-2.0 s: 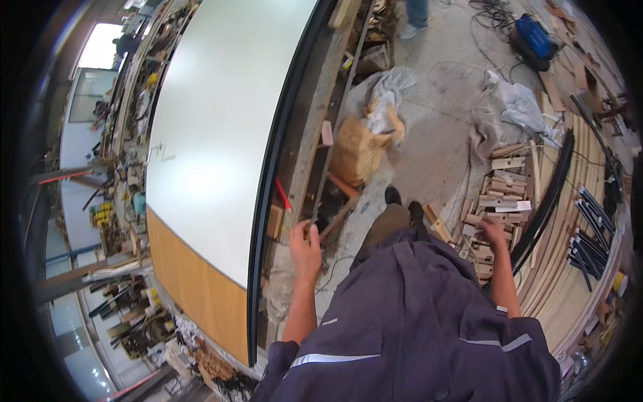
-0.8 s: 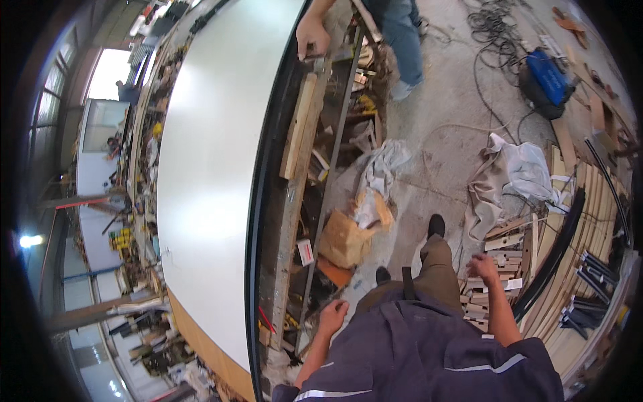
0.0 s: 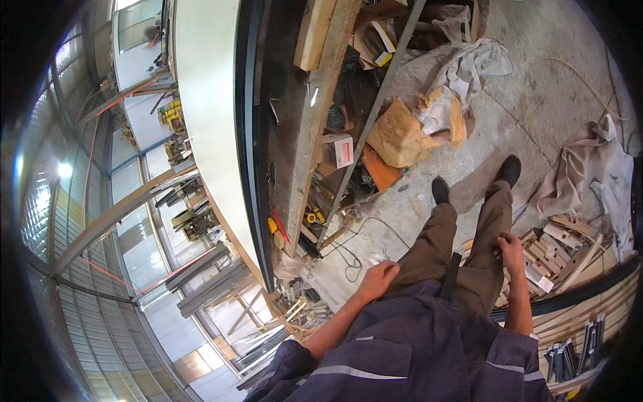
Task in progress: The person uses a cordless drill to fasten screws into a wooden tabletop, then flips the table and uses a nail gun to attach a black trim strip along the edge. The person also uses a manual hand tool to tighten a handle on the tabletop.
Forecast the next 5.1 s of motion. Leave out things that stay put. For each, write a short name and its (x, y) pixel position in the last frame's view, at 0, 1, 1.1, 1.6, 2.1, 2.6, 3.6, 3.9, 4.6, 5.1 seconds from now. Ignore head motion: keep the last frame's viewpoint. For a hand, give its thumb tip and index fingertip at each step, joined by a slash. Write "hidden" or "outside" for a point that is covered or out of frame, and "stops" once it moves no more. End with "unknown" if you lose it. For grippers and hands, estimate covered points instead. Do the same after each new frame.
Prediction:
small flat gray metal scraper: (273, 111) (273, 111) (273, 111) (270, 111) (285, 138) (325, 223) (308, 110) (305, 65) (301, 35) (297, 51)
left hand: (397, 269)/(395, 265) (306, 188)/(300, 177) (297, 169)/(287, 157) (276, 120)/(271, 123) (288, 154)/(282, 147) (316, 240)/(321, 227) (240, 211)/(239, 206) (243, 211)/(241, 205) stops
right hand: (500, 239)/(499, 232) (475, 239)/(472, 238) (479, 239)/(476, 237) (501, 250)/(498, 246) (489, 228)/(488, 220) (336, 229)/(338, 209) (300, 90)/(304, 100) (300, 52)/(304, 64) (298, 37)/(305, 50) (295, 57)/(305, 67)

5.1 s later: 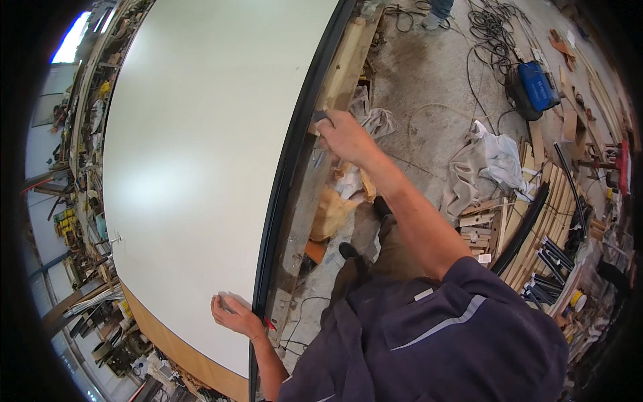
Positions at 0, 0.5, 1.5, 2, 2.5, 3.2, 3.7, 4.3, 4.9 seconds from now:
small flat gray metal scraper: (320, 119) (306, 163) (276, 293) (267, 335) (262, 360) (258, 386) (257, 391) (256, 389) (284, 394)
left hand: (227, 299)/(216, 297) (225, 301)/(217, 295) (224, 360)/(214, 356) (224, 368)/(213, 362) (224, 364)/(211, 357) (240, 392)/(235, 387) (238, 396)/(233, 391) (250, 399)/(242, 397) (254, 396)/(243, 397)
right hand: (319, 123)/(322, 132) (305, 170)/(310, 179) (276, 293)/(280, 296) (268, 334)/(270, 336) (262, 360)/(264, 358) (259, 385)/(262, 384) (257, 390)/(259, 387) (256, 390)/(257, 386) (282, 389)/(282, 389)

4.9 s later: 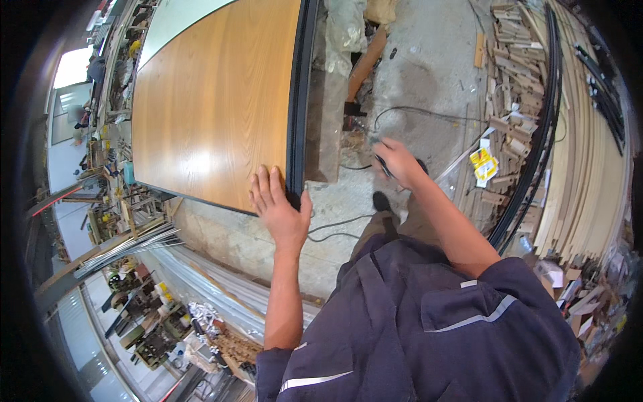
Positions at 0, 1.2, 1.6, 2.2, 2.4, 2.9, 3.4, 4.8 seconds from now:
small flat gray metal scraper: (382, 164) (442, 131) hidden hidden hidden hidden hidden outside
left hand: (303, 194)/(273, 169) (323, 193)/(289, 164) (288, 238)/(283, 221) (280, 288)/(285, 290) (261, 288)/(268, 292) (209, 243)/(213, 246) (137, 175)/(141, 174) (144, 82)/(146, 86)
right hand: (373, 147)/(374, 156) (435, 133)/(435, 133) (432, 171)/(435, 169) (295, 211)/(298, 206) (226, 213)/(231, 208) (141, 207)/(144, 204) (134, 165)/(138, 161) (173, 35)/(178, 35)

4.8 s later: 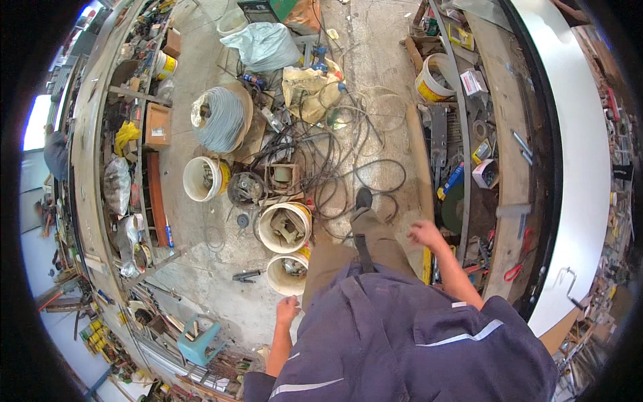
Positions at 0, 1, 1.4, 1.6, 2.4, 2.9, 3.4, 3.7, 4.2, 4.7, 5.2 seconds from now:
blue pneumatic nail gun: (320, 60) (320, 60) (320, 60) (320, 60) (320, 60) (320, 60) (321, 60) (327, 62) (359, 68) (350, 51) (295, 84)
green air blow gun: hidden (333, 118) (333, 118) (333, 118) (333, 118) (322, 125) (286, 139) (298, 134) (275, 203) (280, 223) (280, 223)
beige air hose: (377, 106) (377, 106) (377, 106) (364, 108) (362, 118) (356, 111) (340, 121) (337, 121) (332, 165) (357, 168) (361, 151)
left hand: (292, 295)/(293, 299) (303, 116)/(307, 126) (329, 117)/(334, 123) (334, 109)/(339, 114) (330, 109)/(336, 114) (321, 110)/(331, 108) (288, 122)/(295, 124) (296, 124)/(304, 125) (279, 186)/(289, 184) (326, 205)/(339, 204) (357, 164)/(364, 172)
right hand: (411, 233)/(409, 227) (370, 91)/(369, 95) (363, 94)/(363, 96) (363, 96)/(366, 93) (363, 103)/(364, 99) (353, 110)/(349, 112) (331, 60)/(328, 59) (336, 61)/(334, 59) (367, 73)/(370, 71) (362, 58)/(362, 57) (315, 86)/(307, 87)

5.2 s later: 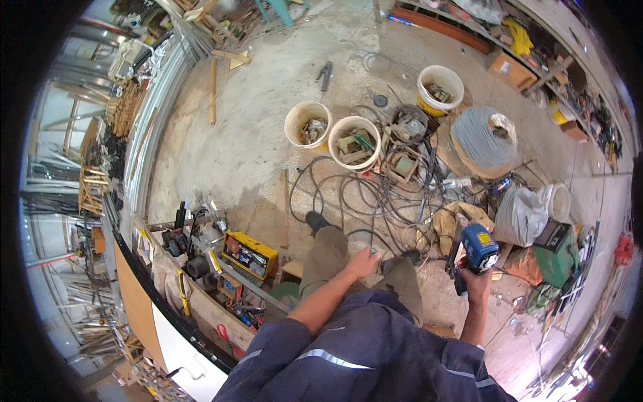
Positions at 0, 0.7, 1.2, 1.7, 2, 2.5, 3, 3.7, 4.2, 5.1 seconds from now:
blue pneumatic nail gun: (472, 256) (181, 145) (96, 178) (92, 157) (88, 169) (87, 214) (102, 253) (112, 292) (123, 317) (129, 326)
beige air hose: (388, 259) (150, 214) (137, 202) (114, 166) (109, 174) (105, 207) (107, 240) (115, 281) (119, 300) (124, 307)
left hand: (379, 252)/(369, 251) (111, 224)/(116, 221) (125, 205)/(131, 203) (105, 169)/(113, 164) (101, 179)/(107, 173) (99, 210)/(102, 206) (105, 249)/(105, 253) (115, 288)/(116, 292) (124, 310)/(125, 311) (126, 313)/(127, 315)
right hand: (461, 268)/(464, 260) (178, 148)/(182, 144) (93, 166)/(95, 172) (91, 150)/(90, 156) (85, 162)/(86, 168) (87, 210)/(88, 212) (105, 253)/(106, 252) (113, 290)/(113, 289) (126, 316)/(125, 314) (134, 328)/(133, 325)

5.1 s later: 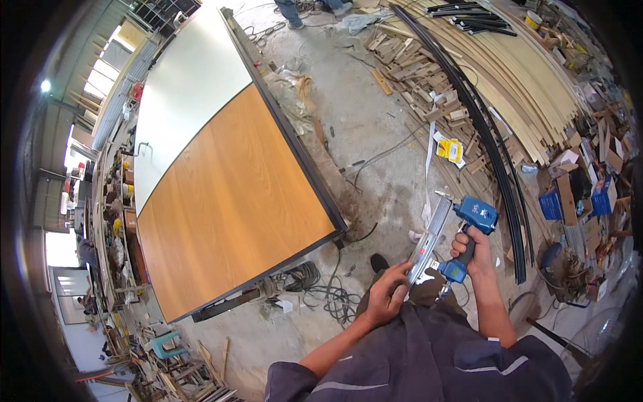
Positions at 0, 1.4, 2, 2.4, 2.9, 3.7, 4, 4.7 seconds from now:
blue pneumatic nail gun: (457, 236) hidden (389, 219) (379, 220) (378, 219) (521, 235) (481, 235) (453, 228)
beige air hose: (434, 305) hidden hidden hidden hidden (416, 279) (460, 266) (446, 263)
left hand: (403, 284)/(405, 276) (312, 176)/(276, 156) (310, 182)/(275, 157) unknown

